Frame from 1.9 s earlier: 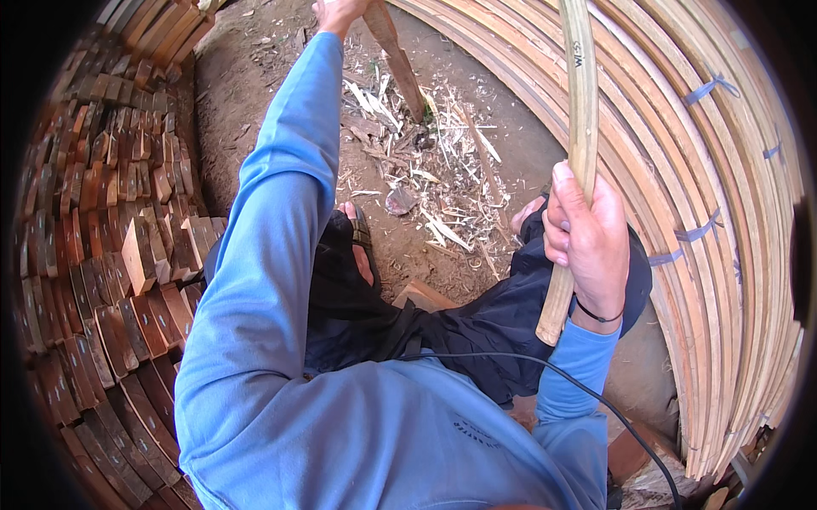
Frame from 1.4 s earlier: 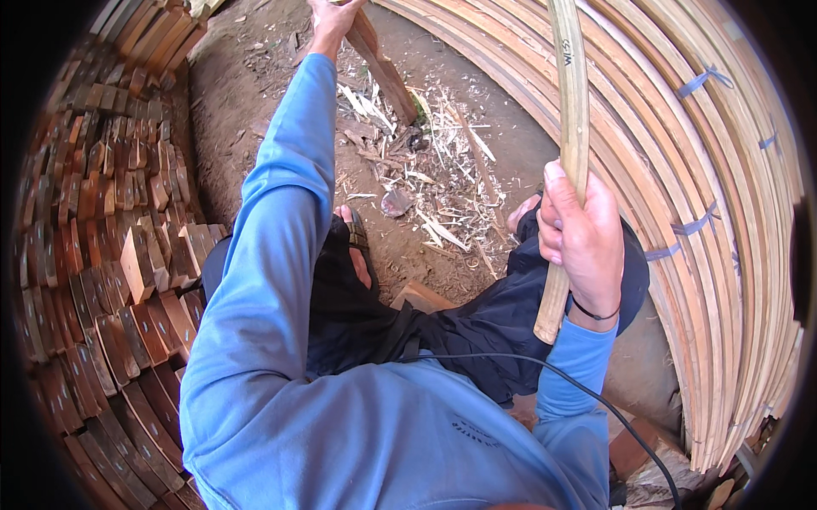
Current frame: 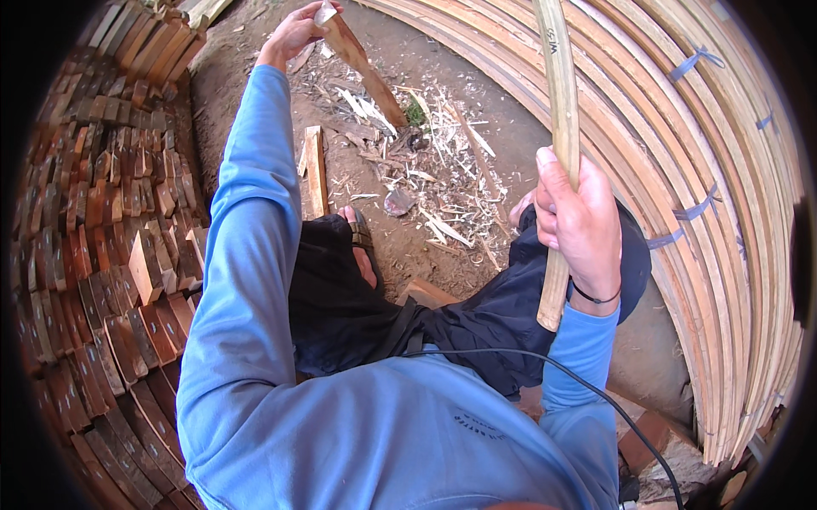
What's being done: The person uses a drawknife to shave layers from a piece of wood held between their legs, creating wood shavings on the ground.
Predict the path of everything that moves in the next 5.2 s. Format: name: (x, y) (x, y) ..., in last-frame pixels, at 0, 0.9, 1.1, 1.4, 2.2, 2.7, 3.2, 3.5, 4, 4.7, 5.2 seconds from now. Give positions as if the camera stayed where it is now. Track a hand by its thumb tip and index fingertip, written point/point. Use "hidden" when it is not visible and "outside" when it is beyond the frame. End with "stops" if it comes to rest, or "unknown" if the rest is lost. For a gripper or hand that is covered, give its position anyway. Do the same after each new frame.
short brown piece of wood: (363, 66) (364, 67) (364, 67) (364, 66) (371, 64) (367, 63) (375, 65) (369, 77) (346, 103) (341, 95) (340, 103)
long wooden-handled knife: (564, 107) (564, 99) (562, 97) (562, 98) (549, 89) (549, 92) (559, 97) (573, 105) (458, 150) (399, 160) (398, 164)
left hand: (325, 27)/(338, 7) (334, 24)/(341, 4) (334, 23)/(341, 5) (334, 24)/(341, 4) (358, 24)/(339, 10) (358, 16)/(342, 16) (373, 23)/(352, 16) (358, 39)/(339, 35) (322, 69)/(317, 71) (314, 66)/(322, 64) (310, 78)/(317, 72)
right hand: (544, 154)/(538, 174) (544, 155)/(539, 171) (543, 155)/(538, 170) (543, 155)/(538, 171) (562, 161)/(552, 190) (560, 163)/(550, 190) (562, 160)/(556, 188) (573, 164)/(564, 188) (475, 211)/(481, 221) (417, 206)/(432, 214) (414, 217)/(426, 229)

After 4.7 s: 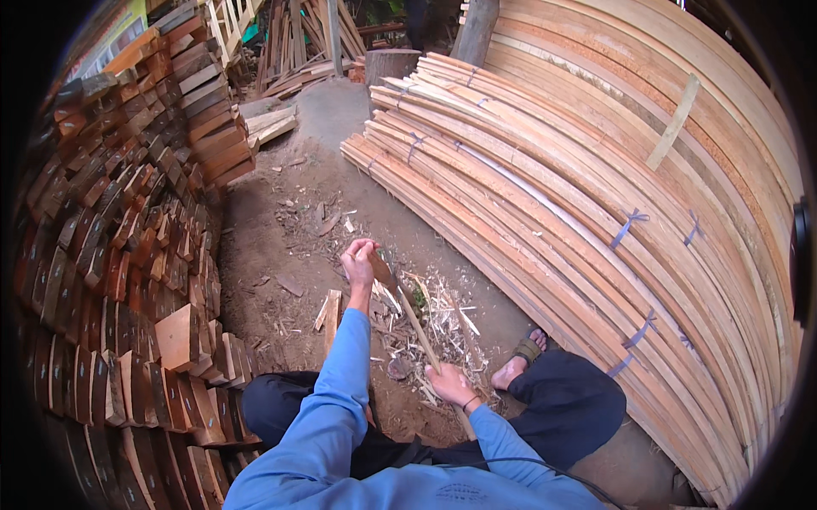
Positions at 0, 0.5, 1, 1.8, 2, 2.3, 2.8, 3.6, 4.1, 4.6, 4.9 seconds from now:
long wooden-handled knife: (419, 331) (419, 334) (418, 344) (414, 329) (409, 353) (404, 341) stops
left hand: (370, 244)/(376, 244) (367, 253)/(373, 250) (363, 253)/(370, 249) (357, 255)/(364, 251) (369, 249)/(372, 247) (347, 246)/(355, 244) (346, 247)/(354, 245) (341, 249)/(351, 246) (356, 250)/(366, 247) stops
right hand: (430, 366)/(438, 375) (428, 373)/(433, 385) (428, 376)/(432, 392) (426, 377)/(431, 391) (428, 381)/(429, 387) (401, 377)/(408, 383) (411, 376)/(416, 372) (410, 379)/(414, 375) (407, 389)/(414, 372) (417, 372)/(410, 393) (409, 379)/(415, 377)

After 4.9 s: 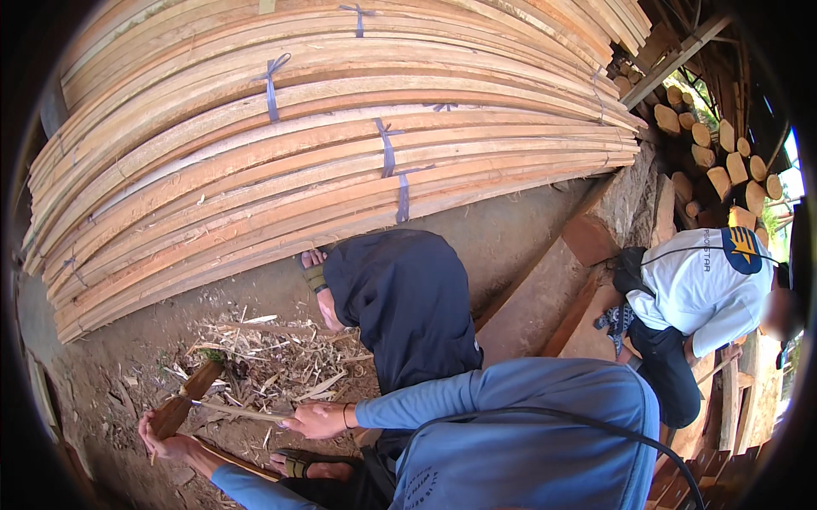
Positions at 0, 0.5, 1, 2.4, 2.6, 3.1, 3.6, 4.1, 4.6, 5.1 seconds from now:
short brown piece of wood: (184, 399) (185, 398) (185, 400) (179, 413) (177, 396) (183, 416) stops
long wooden-handled knife: (250, 413) (243, 404) (249, 407) (248, 392) (227, 381) (244, 409) (225, 394) (245, 413) (237, 403) (220, 399)
left hand: (145, 430)/(143, 417) (146, 429)/(145, 417) (149, 425)/(149, 413) (152, 426)/(150, 417) (148, 409)/(147, 398) (155, 432)/(152, 419) (158, 433)/(154, 422) stops
right hand: (292, 431)/(293, 421) (289, 428)/(284, 418) (293, 425)/(296, 423) (287, 408)/(302, 410) (279, 402)/(303, 409) (293, 417)/(313, 417) (280, 413)/(303, 414) (291, 417)/(314, 416) (288, 417)/(311, 416) (280, 416)/(302, 415)

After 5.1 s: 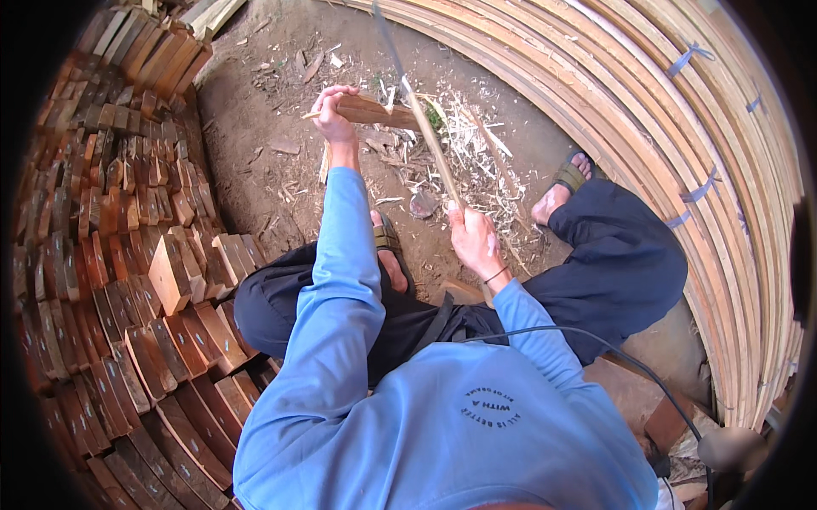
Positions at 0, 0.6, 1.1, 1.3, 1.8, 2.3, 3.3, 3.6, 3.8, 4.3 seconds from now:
long wooden-handled knife: (430, 140) (436, 138) (423, 174) (432, 150) (432, 142) (422, 172) (424, 148) (423, 155) (423, 172) (421, 169)
right hand: (452, 205)/(457, 226) (454, 202)/(462, 223) (449, 221)/(461, 244) (452, 216)/(460, 238) (453, 206)/(460, 230) (449, 218)/(461, 242) (448, 215)/(456, 234) (447, 214)/(456, 228) (450, 220)/(461, 235) (445, 218)/(458, 239)

